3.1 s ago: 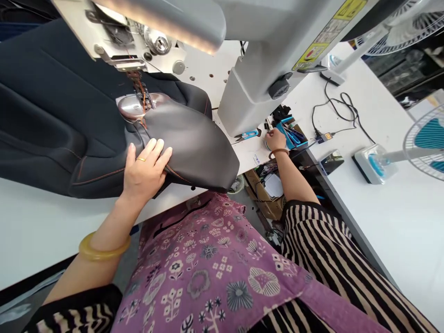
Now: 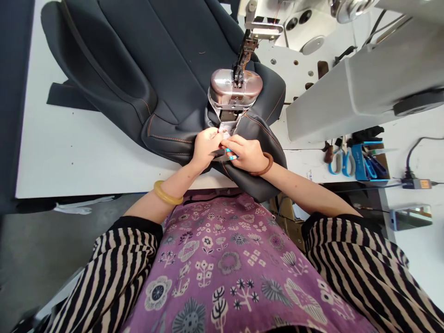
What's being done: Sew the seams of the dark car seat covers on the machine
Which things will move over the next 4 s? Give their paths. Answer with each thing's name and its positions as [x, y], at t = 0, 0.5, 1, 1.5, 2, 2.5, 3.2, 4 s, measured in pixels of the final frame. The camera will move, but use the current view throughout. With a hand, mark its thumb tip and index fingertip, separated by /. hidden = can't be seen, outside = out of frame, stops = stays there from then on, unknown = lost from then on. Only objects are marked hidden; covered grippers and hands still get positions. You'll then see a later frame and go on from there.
small blue thread snips: [228, 152] [236, 130] [240, 120] [235, 132] stops
left hand: [224, 134]/[219, 142] [218, 132]/[223, 135] [221, 132]/[221, 134] [215, 134]/[222, 126] [219, 131]/[218, 123] stops
right hand: [226, 149]/[220, 143] [225, 132]/[225, 132] [225, 121]/[231, 130] [227, 128]/[227, 135] [229, 135]/[238, 136] [225, 133]/[234, 137] [226, 136]/[236, 138] [228, 133]/[237, 138]

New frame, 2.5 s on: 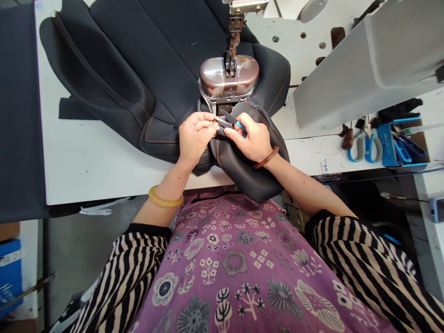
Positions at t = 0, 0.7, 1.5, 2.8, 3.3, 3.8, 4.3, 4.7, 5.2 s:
dark car seat cover: [171, 88] [169, 89] [169, 90] [168, 92] [167, 92] [167, 92] [165, 94] stops

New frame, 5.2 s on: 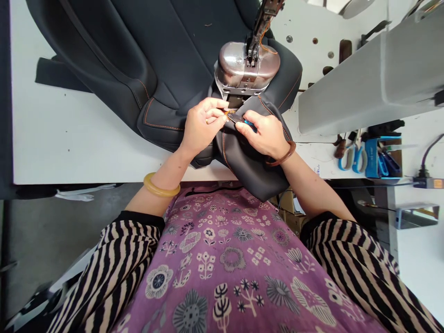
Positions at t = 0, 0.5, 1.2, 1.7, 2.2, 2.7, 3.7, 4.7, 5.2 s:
small blue thread snips: [241, 120] [239, 120] [256, 120] [235, 110] outside [367, 135] [236, 97] [244, 109] [237, 110]
loose orange thread: [228, 113] [228, 114] [228, 113] [229, 113] [302, 120] [311, 144] hidden hidden hidden
left hand: [225, 119]/[227, 107] [221, 119]/[226, 109] [224, 118]/[227, 108] [221, 121]/[225, 111] [220, 121]/[225, 109] [220, 116]/[229, 111] [215, 100]/[225, 99] [213, 103]/[224, 101] [211, 106]/[224, 101]
right hand: [234, 123]/[243, 130] [232, 122]/[242, 130] [247, 125]/[261, 132] [225, 112]/[231, 116] [419, 147]/[404, 150] [331, 136]/[323, 137] [225, 111]/[231, 106] [227, 112]/[235, 112] [228, 112]/[241, 107]

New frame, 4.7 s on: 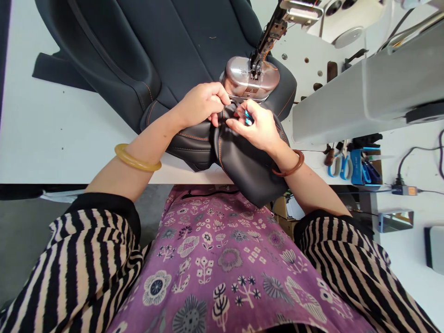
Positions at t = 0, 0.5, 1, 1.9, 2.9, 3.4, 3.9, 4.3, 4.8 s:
dark car seat cover: [178, 81] [178, 83] [176, 84] [181, 72] [185, 76] stops
small blue thread snips: [246, 117] [239, 117] [248, 120] [295, 99] [290, 128] [293, 134] [295, 142] stops
left hand: [216, 109]/[228, 108] [215, 111]/[228, 108] [217, 111]/[227, 109] [225, 126]/[229, 133] [252, 92]/[253, 97] [260, 77]/[259, 83] [263, 75]/[266, 86] [244, 141]/[235, 145] [222, 122]/[219, 126]
right hand: [229, 118]/[237, 118] [231, 119]/[242, 115] [223, 120]/[241, 118] [274, 96]/[280, 99] [283, 131]/[286, 127] [291, 137]/[290, 129] unknown

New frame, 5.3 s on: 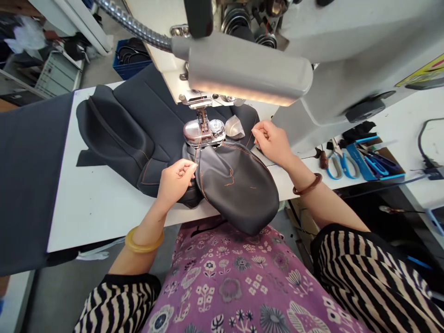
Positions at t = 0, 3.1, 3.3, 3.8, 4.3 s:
wooden-handled awl: [323, 160] hidden [230, 157] [236, 161] [249, 130]
left hand: [194, 167]/[195, 170] [183, 161]/[182, 157] [194, 158]/[195, 156] [202, 150]/[204, 151] [202, 137]/[203, 140]

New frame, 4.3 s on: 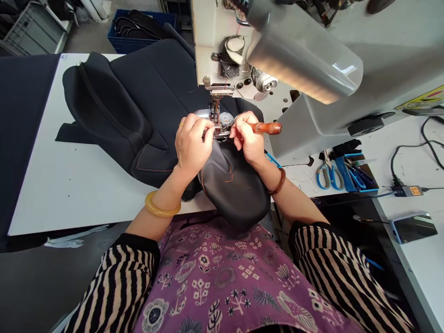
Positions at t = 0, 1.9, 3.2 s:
wooden-handled awl: [262, 128] [268, 158] [238, 160]
shiny metal bobbin cover: [241, 122] [241, 122] [227, 118]
left hand: [211, 127]/[211, 131] [205, 141]/[200, 148] [184, 111]/[177, 122]
right hand: [237, 117]/[239, 127] [247, 142]/[248, 148] [222, 144]/[221, 144]

